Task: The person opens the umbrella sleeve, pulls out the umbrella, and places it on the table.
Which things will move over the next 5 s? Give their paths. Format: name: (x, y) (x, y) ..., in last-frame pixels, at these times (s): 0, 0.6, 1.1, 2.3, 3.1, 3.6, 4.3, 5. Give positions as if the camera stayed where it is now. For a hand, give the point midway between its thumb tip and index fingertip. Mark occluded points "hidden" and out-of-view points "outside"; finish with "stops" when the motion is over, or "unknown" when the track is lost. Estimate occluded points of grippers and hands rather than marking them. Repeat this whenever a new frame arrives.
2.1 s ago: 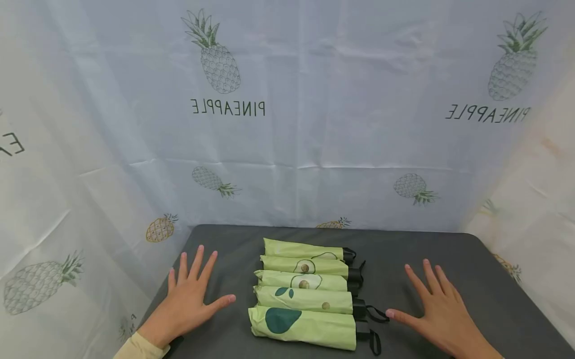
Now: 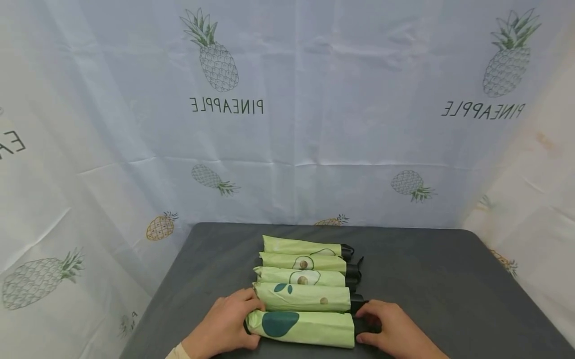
green sleeve with dark avocado print: (302, 328) (307, 274) (311, 258) (307, 260) (305, 259) stops
black folded umbrella with green tip: (360, 327) (367, 275) (365, 262) (363, 264) (364, 261) (365, 259) stops
left hand: (261, 331) (267, 278) (275, 261) (273, 259) (269, 259) (266, 257) stops
right hand: (358, 333) (363, 278) (360, 261) (364, 259) (376, 255) (383, 254) (389, 253) (396, 252)

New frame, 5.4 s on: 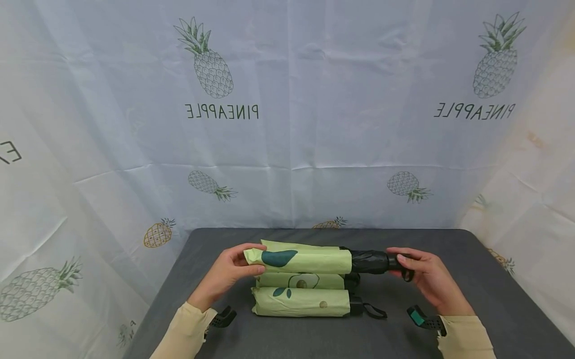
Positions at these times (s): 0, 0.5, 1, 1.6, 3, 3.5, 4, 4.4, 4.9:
green sleeve with dark avocado print: (299, 260) (297, 260) (297, 261) (295, 261) (305, 331) stops
black folded umbrella with green tip: (369, 261) (370, 261) (374, 263) (382, 265) hidden (414, 261) stops
left hand: (262, 261) (261, 260) (260, 260) (258, 260) (267, 329) (273, 336) (254, 304) (255, 304) (257, 308)
right hand: (396, 254) (401, 253) (410, 257) (431, 260) unknown

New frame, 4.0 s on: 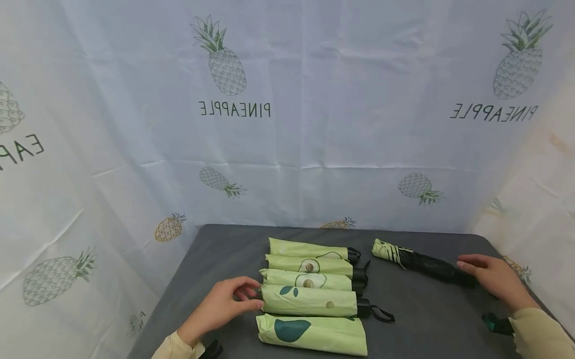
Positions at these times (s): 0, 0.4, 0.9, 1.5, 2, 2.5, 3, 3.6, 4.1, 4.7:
green sleeve with small leaf print: (309, 301) (309, 301) (309, 302) (309, 302) (306, 284) (307, 260) (311, 257) stops
black folded umbrella with red tip: (364, 308) (364, 308) (362, 307) (362, 308) (362, 290) (367, 264) stops
left hand: (261, 300) (261, 300) (263, 304) (264, 313) (261, 289) (267, 260) (275, 255) stops

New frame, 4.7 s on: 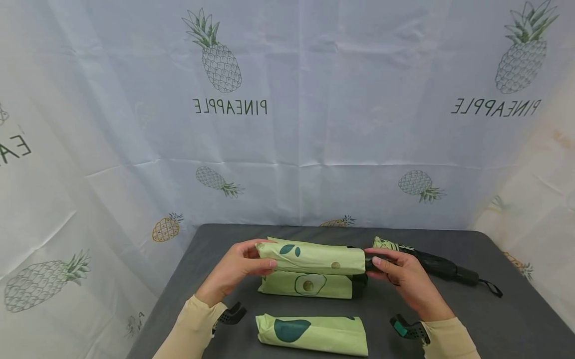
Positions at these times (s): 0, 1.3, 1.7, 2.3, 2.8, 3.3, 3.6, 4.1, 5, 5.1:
green sleeve with small leaf print: (312, 259) (308, 257) (307, 257) (305, 255) (305, 254) (306, 255) (304, 254) (300, 250) stops
black folded umbrella with red tip: (369, 262) (370, 261) (373, 260) (374, 259) (376, 258) (378, 258) (377, 256) (378, 254) (391, 259) (394, 259)
left hand: (274, 256) (269, 256) (267, 256) (266, 254) (266, 254) (266, 257) (265, 257) (260, 255) stops
right hand: (371, 258) (384, 255) (390, 253) (397, 251) (402, 252) (406, 252) (408, 251) (415, 249) (434, 254) (440, 256)

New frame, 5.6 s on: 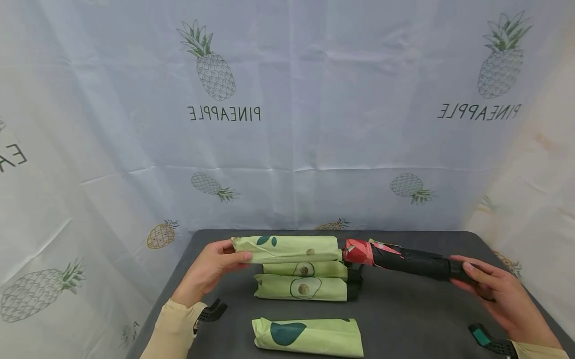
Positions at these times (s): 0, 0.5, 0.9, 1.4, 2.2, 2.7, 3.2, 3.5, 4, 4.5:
green sleeve with small leaf print: (287, 249) (295, 287) (303, 310) stops
black folded umbrella with red tip: (406, 260) (432, 270) (431, 277) (428, 281) stops
green sleeve with halved avocado print: (302, 288) (302, 288) (302, 288) (302, 288) (302, 288) (302, 283) (300, 286) (300, 287) (301, 273) (300, 265)
black folded umbrella: (353, 291) (353, 291) (353, 291) (353, 291) (353, 291) (350, 286) (353, 289) (353, 290) (357, 274) (359, 266)
left hand: (249, 256) (255, 285) (264, 303) (264, 314) (254, 278) (261, 284) (262, 292) (263, 296) (262, 276) (265, 265)
right hand: (465, 264) (492, 276) (483, 284) (480, 295) (396, 261) (355, 288) (353, 296) (353, 297) (356, 280) (357, 270)

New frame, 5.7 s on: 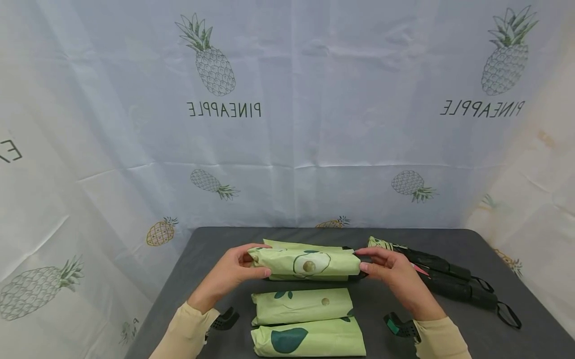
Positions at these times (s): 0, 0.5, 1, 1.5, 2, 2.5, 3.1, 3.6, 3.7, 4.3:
black folded umbrella: (365, 262) (363, 264) (363, 264) (367, 264) (369, 262) (372, 261) (373, 260) (375, 261) stops
right hand: (360, 260) (363, 258) (366, 258) (371, 256) (376, 256) (384, 254) (393, 252) (400, 254) (402, 253) (407, 252)

